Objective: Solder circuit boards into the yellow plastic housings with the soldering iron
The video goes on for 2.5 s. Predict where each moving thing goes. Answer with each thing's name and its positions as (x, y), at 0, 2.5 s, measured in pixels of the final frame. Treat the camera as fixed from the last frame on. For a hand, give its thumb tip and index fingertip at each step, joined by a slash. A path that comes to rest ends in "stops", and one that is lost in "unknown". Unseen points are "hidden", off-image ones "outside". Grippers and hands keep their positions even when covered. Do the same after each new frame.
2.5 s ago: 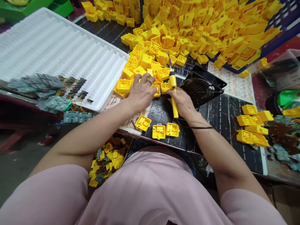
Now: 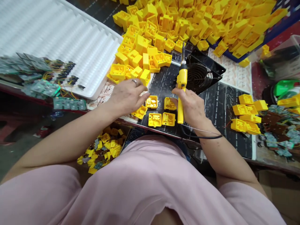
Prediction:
yellow soldering iron: (182, 79) (243, 184)
left hand: (150, 94)/(145, 91) (233, 187)/(232, 186)

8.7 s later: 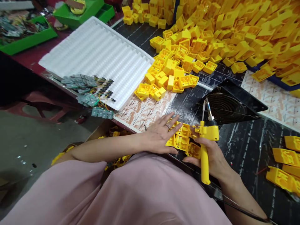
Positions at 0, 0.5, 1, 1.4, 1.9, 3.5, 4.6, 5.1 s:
yellow soldering iron: (208, 133) (214, 133) (221, 139) (219, 138) (218, 138) (214, 135) hidden hidden
yellow plastic housing: (159, 94) (162, 93) (172, 104) (154, 115) (156, 127) (159, 130) stops
yellow plastic housing: hidden hidden hidden (155, 91) (155, 91) (160, 107) (166, 120) (166, 120)
left hand: (178, 154)/(182, 123) (160, 97)/(162, 87) (170, 105)/(172, 97) (148, 125)/(159, 126) (151, 130)/(157, 119) (153, 109)/(158, 106) (112, 96)/(108, 100) (99, 79)/(89, 79)
right hand: (183, 156)/(192, 140) (187, 149)/(195, 140) (196, 146)/(199, 143) (196, 146)/(198, 142) (196, 147)/(196, 142) (195, 143)/(195, 142) unknown

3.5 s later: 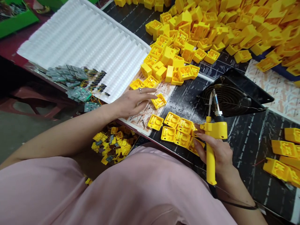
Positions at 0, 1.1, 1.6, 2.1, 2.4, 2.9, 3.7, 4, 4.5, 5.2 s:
yellow soldering iron: (215, 130) hidden hidden (208, 136) (224, 141) (231, 141) (206, 137) (191, 135) (185, 134) (193, 132)
yellow plastic housing: (195, 130) hidden hidden (205, 132) stops
yellow plastic housing: (159, 101) (165, 115) stops
small wired circuit board: hidden hidden hidden (114, 67) (133, 118) (142, 114) (149, 112) (151, 111) hidden hidden
left hand: (151, 104)/(157, 100) (106, 90)/(103, 94) (90, 70)/(79, 70) (119, 70)/(113, 65) (130, 120)/(138, 117) (144, 120)/(144, 121) (155, 114)/(155, 115) (157, 112)/(155, 115) (156, 112)/(153, 114) (154, 112)/(152, 114)

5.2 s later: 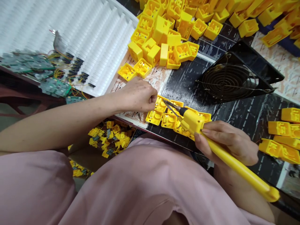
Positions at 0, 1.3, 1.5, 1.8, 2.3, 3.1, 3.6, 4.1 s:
yellow soldering iron: (193, 122) (183, 117) (182, 118) (187, 122) (181, 124) (190, 119) (183, 120) (192, 119)
left hand: (149, 102)/(147, 104) (155, 95)/(152, 99) (156, 95)/(152, 99) (154, 97)/(152, 99) (151, 101)/(148, 104) (154, 98)/(152, 98) stops
right hand: (187, 132)/(197, 138) (181, 126)/(189, 132) (181, 127)/(190, 133) (186, 132)/(194, 138) (181, 135)/(190, 140) (189, 130)/(199, 122) (182, 131)/(191, 136) (190, 131)/(203, 118)

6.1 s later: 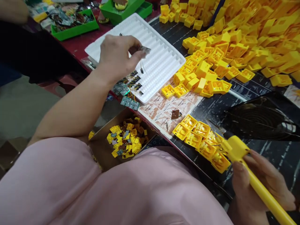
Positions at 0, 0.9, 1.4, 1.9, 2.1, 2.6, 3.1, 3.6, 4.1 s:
yellow soldering iron: (236, 149) (234, 149) (265, 175) (218, 157) (204, 151) (210, 155) (215, 155) (215, 155) (200, 150)
small wired circuit board: (145, 51) (200, 141) (169, 122) hidden hidden hidden (168, 121) hidden hidden
left hand: (144, 51)/(142, 52) (216, 144)/(207, 142) (174, 123)/(174, 123) (176, 121)/(173, 122) (176, 121)/(173, 122) (176, 122)/(173, 122) (175, 125)/(175, 121) (175, 124)/(170, 125) (174, 123)/(171, 123)
right hand: (229, 158)/(257, 153) (203, 154)/(204, 156) (281, 200)/outside unknown

